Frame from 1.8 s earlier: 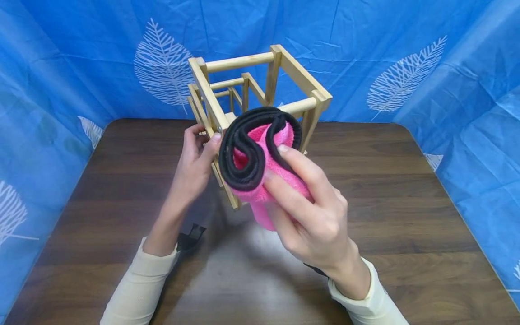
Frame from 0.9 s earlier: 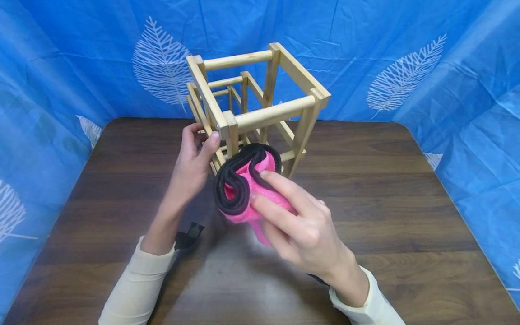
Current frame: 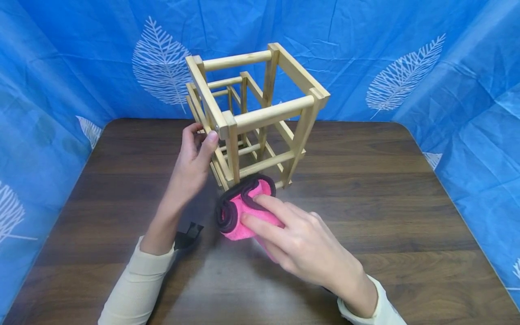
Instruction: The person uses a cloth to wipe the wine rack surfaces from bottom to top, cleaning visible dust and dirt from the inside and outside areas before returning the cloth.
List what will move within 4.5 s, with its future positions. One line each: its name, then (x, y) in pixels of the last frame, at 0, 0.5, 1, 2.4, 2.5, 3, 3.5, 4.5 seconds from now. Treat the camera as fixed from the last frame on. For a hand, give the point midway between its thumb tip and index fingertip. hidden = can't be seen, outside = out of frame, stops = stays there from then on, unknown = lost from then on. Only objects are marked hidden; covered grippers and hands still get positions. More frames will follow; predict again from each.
pink cloth with black trim: (247, 212) (247, 222) (270, 205) (263, 205) (265, 205) (268, 202) (263, 208) (304, 201)
right hand: (249, 229) (248, 235) (276, 209) (268, 200) (270, 198) (276, 197) (265, 201) (315, 198)

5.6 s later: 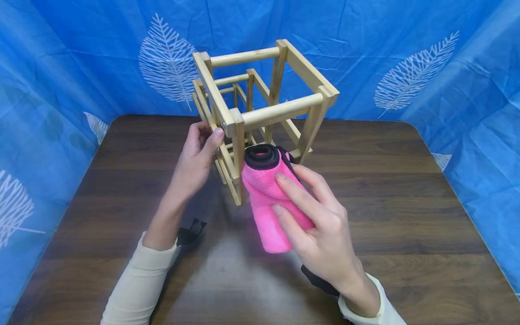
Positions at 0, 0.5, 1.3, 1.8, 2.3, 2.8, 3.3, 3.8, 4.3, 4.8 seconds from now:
pink cloth with black trim: (274, 196) (277, 191) (313, 198) (366, 154) (345, 143) (317, 149) (289, 160) (282, 162) (306, 157) (365, 126)
right hand: (277, 193) (282, 194) (325, 196) (384, 163) (357, 147) (325, 157) (293, 172) (289, 177) (320, 167) (381, 124)

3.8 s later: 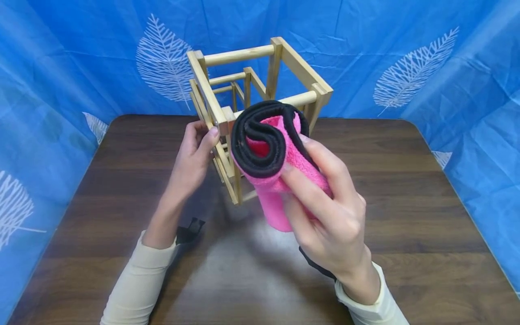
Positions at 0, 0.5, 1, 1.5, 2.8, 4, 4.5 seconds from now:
pink cloth with black trim: (274, 162) (298, 157) (358, 125) (335, 137) (295, 192) (231, 199) (218, 186)
wooden wine rack: (253, 119) (253, 120) (253, 120) (249, 122) (233, 128) (231, 119) (236, 112)
left hand: (215, 126) (215, 127) (215, 125) (236, 143) (211, 147) (190, 114) (178, 90)
right hand: (280, 177) (312, 167) (374, 124) (346, 136) (304, 194) (240, 205) (226, 190)

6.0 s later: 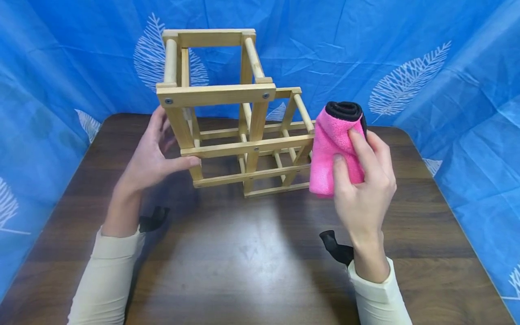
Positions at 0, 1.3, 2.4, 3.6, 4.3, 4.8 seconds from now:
pink cloth with black trim: (336, 147) (227, 166) (280, 152) (254, 162) (249, 183) (257, 187)
right hand: (347, 140) (226, 175) (289, 153) (246, 172) (247, 195) (254, 199)

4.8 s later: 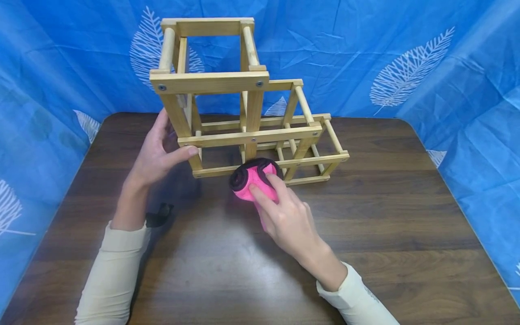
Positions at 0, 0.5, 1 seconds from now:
pink cloth with black trim: (257, 182) (286, 200) (316, 211)
right hand: (254, 195) (289, 199) (321, 198)

